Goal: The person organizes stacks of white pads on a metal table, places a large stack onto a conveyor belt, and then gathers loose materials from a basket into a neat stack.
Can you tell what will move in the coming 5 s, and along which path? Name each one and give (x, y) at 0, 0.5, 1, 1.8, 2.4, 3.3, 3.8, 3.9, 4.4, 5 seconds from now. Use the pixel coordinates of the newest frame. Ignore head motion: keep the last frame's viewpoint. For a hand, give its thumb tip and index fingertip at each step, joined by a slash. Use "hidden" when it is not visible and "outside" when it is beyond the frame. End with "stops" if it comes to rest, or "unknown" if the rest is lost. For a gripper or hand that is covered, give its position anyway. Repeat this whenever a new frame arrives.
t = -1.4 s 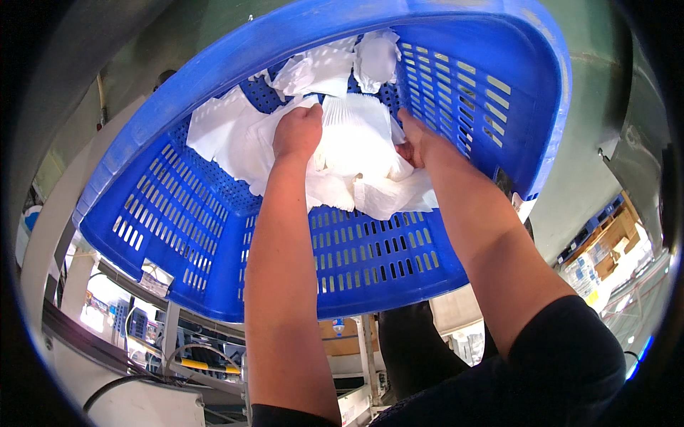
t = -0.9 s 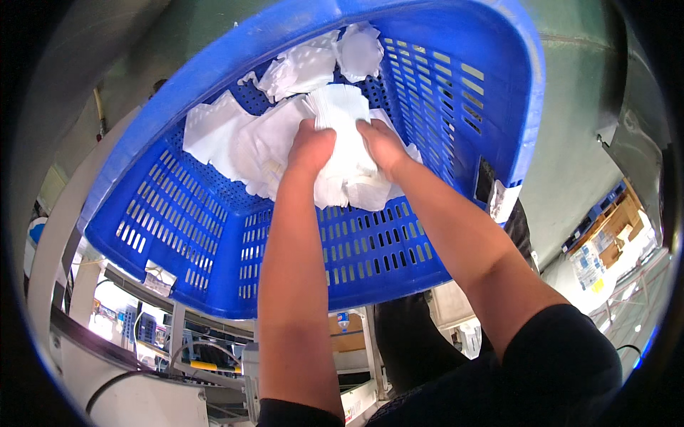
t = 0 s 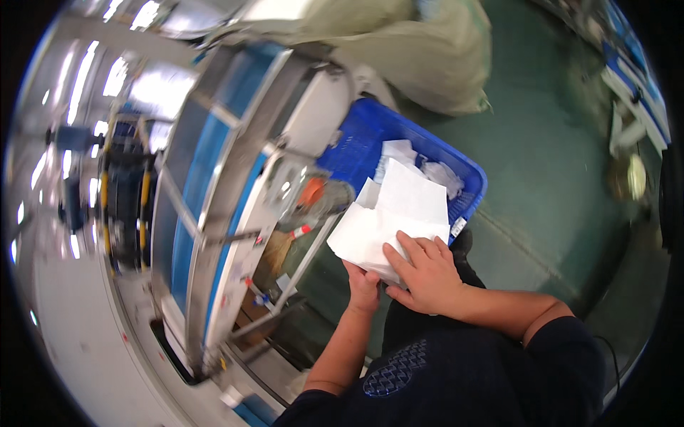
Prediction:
stack of white folded paper pads: (389, 219) (271, 398) outside outside outside (269, 421) (274, 409) (279, 407) (278, 393) (276, 395)
left hand: (373, 272)/(357, 232) (288, 411)/(277, 397) outside outside outside outside/(277, 426) (284, 421)/(293, 416) (282, 418)/(294, 416) (279, 408)/(287, 406) (272, 404)/(282, 400)
right hand: (397, 284)/(392, 244) (306, 426)/(281, 414) (252, 415)/(267, 421) (252, 407)/(256, 406) (253, 417)/(261, 416) (257, 420)/(268, 422) (259, 410)/(269, 409) (262, 403)/(270, 400) (259, 380)/(255, 373) (261, 393)/(270, 388)

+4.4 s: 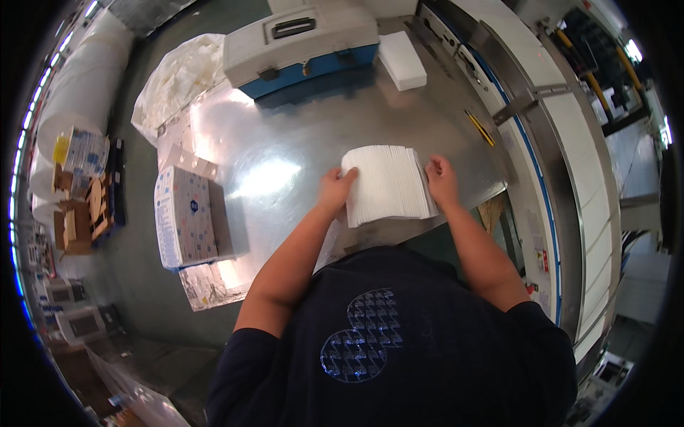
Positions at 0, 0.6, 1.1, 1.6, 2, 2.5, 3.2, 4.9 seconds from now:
stack of white folded paper pads: (386, 185) (388, 187) (372, 182) (371, 181) (367, 178) (363, 201) (365, 188) (403, 99)
left hand: (355, 170)/(343, 169) (374, 168)/(363, 172) (343, 189)/(315, 165) (320, 157)/(349, 170) (329, 157)/(350, 152) (329, 187)/(322, 189) (358, 223)/(347, 189) (399, 91)/(374, 90)
right hand: (425, 165)/(433, 155) (407, 164)/(400, 171) (405, 195)/(417, 158) (411, 150)/(391, 168) (401, 151)/(378, 145) (381, 192)/(385, 179) (374, 219)/(377, 200) (429, 105)/(418, 110)

